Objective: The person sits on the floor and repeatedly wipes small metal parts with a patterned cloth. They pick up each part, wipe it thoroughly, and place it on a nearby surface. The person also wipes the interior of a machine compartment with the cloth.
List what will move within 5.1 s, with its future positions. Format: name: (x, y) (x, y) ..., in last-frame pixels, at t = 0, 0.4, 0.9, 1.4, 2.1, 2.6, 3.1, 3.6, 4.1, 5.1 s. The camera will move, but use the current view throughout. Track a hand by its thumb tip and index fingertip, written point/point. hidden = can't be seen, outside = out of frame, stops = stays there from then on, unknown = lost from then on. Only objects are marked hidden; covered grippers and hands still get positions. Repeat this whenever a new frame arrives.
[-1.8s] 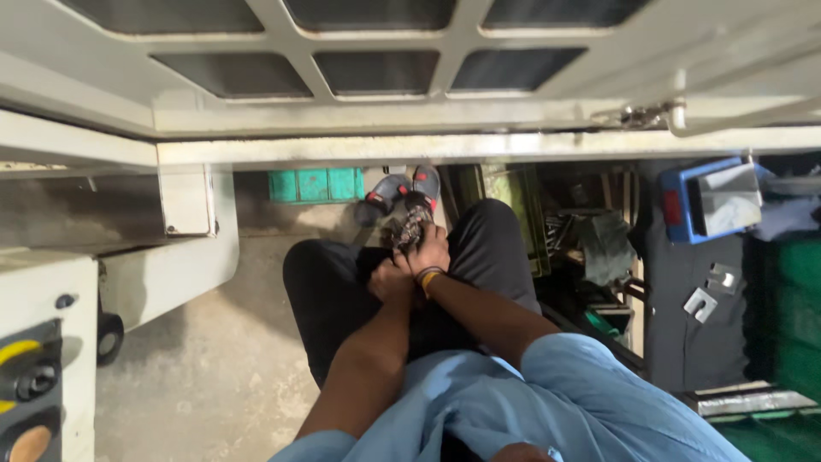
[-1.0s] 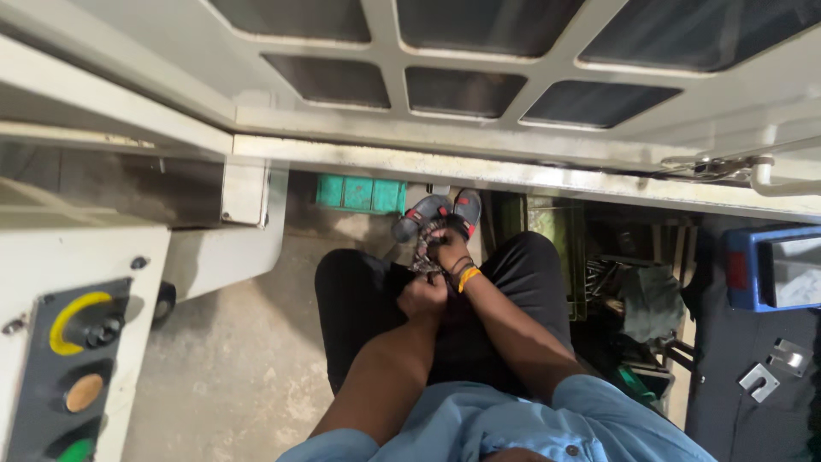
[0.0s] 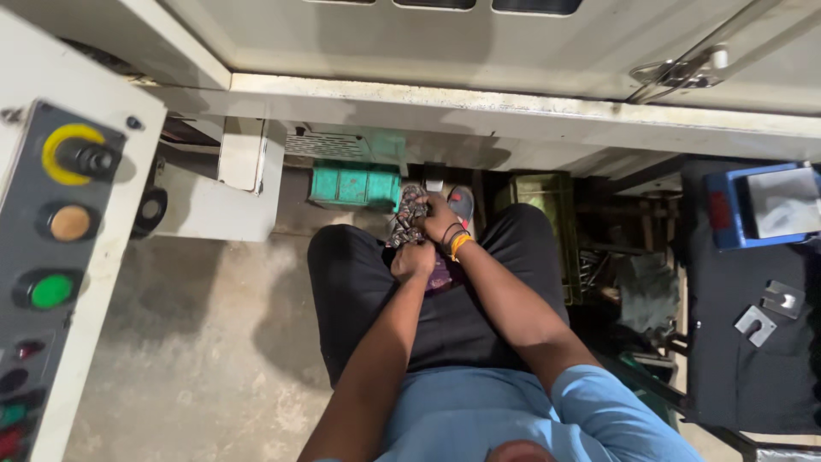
dark floral patterned cloth: (409, 216) (429, 227) (430, 232) (424, 234) (433, 234) (432, 232) (430, 228) (433, 230) stops
left hand: (426, 236)/(419, 246) (452, 248)/(436, 240) (451, 261)/(446, 252) (449, 260)/(443, 258) (450, 260)/(436, 259) (445, 256)/(432, 252) (441, 252)/(432, 248) (439, 251)/(432, 250) (435, 248)/(437, 241) (433, 238)/(431, 239)
right hand: (416, 220)/(420, 201) (438, 219)/(452, 206) (436, 228)/(443, 232) (438, 221)/(438, 234) (450, 215)/(446, 222) (446, 215)/(446, 224) (444, 214)/(446, 220) stops

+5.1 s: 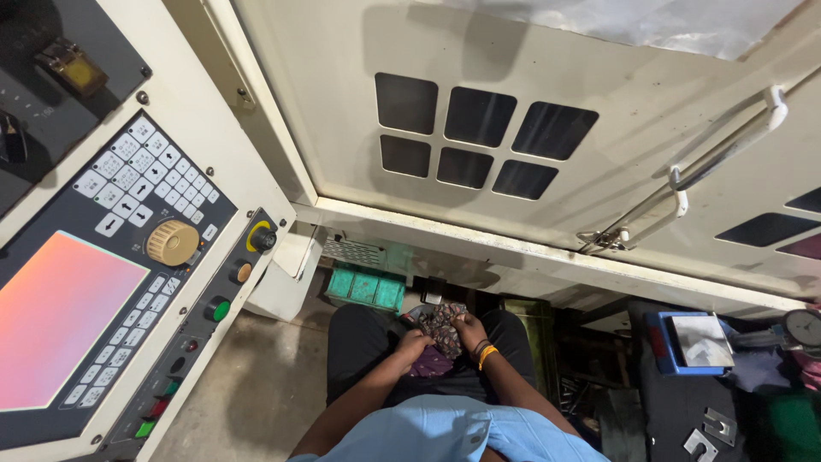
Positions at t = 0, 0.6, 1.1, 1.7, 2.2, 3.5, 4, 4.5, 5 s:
dark floral patterned cloth: (443, 325) (439, 325) (441, 330) (444, 347) (434, 357) (428, 340) (433, 333) stops
left hand: (438, 335)/(437, 336) (436, 334)/(437, 333) (436, 337)/(435, 341) (438, 354)/(440, 344) (428, 373)/(431, 368) (423, 351)/(423, 349) (428, 342)/(424, 344) (427, 337)/(424, 339) (427, 334)/(425, 337)
right hand: (447, 310)/(447, 317) (445, 312)/(442, 312) (445, 316)/(448, 323) (450, 333)/(450, 323) (440, 352)/(444, 355) (432, 329)/(436, 333) (440, 322)/(441, 324) stops

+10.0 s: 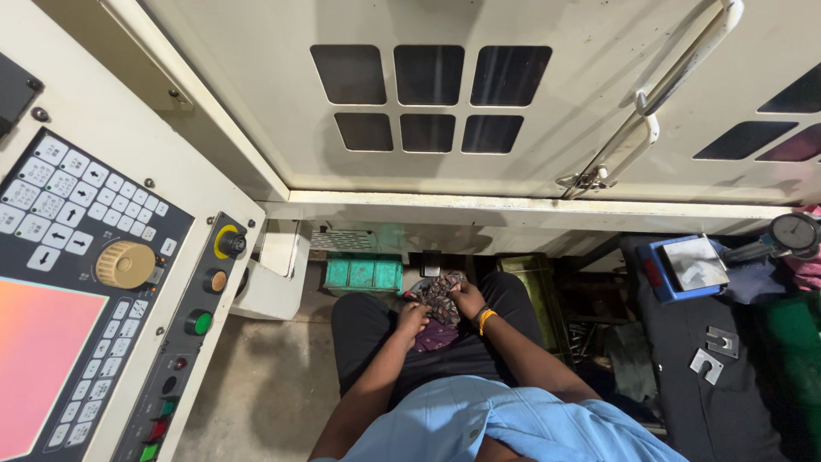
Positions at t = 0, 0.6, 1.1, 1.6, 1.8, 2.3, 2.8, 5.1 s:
dark floral patterned cloth: (437, 296) (437, 296) (438, 295) (437, 295) (437, 295) (440, 295) (444, 296) (521, 114)
cream sliding machine door with six windows: (428, 110) (428, 110) (428, 110) (428, 110) (428, 110) (428, 110) (428, 110) (481, 134)
left hand: (432, 300)/(429, 301) (431, 301)/(427, 300) (431, 300)/(428, 300) (431, 300)/(428, 300) (432, 301)/(427, 300) (433, 300)/(428, 299) (430, 297)/(430, 293) (532, 114)/(531, 66)
right hand: (445, 288)/(446, 289) (444, 288)/(446, 289) (444, 288)/(445, 288) (445, 288)/(447, 290) (445, 289)/(447, 290) (446, 286)/(447, 287) (452, 284)/(449, 284) outside

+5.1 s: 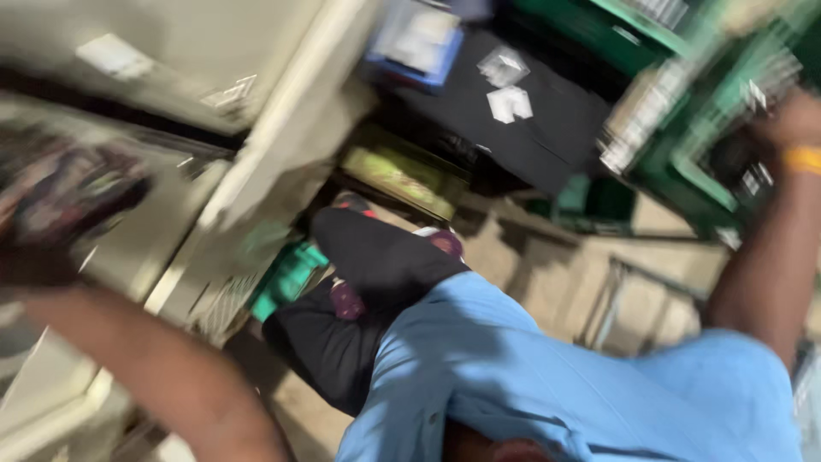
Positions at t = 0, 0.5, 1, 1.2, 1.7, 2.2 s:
dark floral patterned cloth: (71, 190) outside outside outside outside outside
cream sliding machine door with six windows: (64, 276) outside outside outside outside outside
short steel rod: hidden hidden hidden (443, 108) outside outside
left hand: (71, 187)/outside outside outside outside outside outside

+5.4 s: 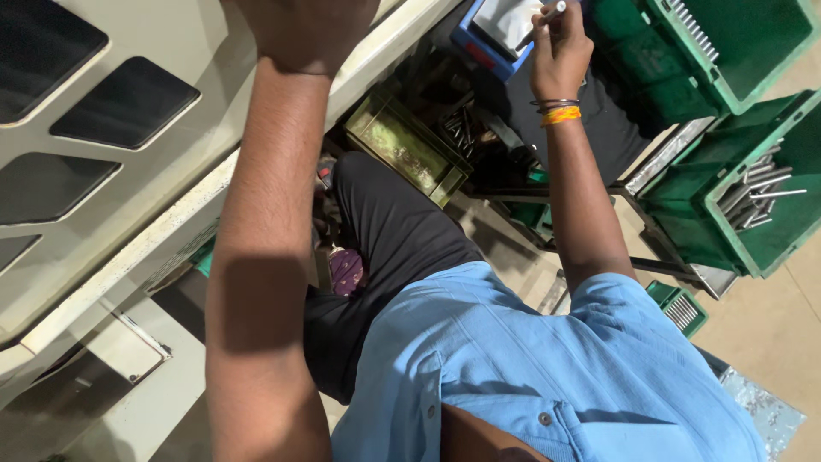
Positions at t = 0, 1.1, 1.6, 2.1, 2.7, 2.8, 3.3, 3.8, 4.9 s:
dark floral patterned cloth: hidden hidden hidden (311, 19) (468, 171) (465, 170) (458, 184) (465, 194) (459, 204)
short steel rod: (554, 10) (552, 4) hidden hidden (589, 86) (589, 84) (584, 80) (595, 95) (486, 164)
slotted metal gauge plate: hidden (591, 92) (591, 92) (591, 92) (591, 92) (591, 92) (590, 97) (590, 110) (475, 158)
right hand: (543, 23)/(551, 8) outside/(545, 0) unknown

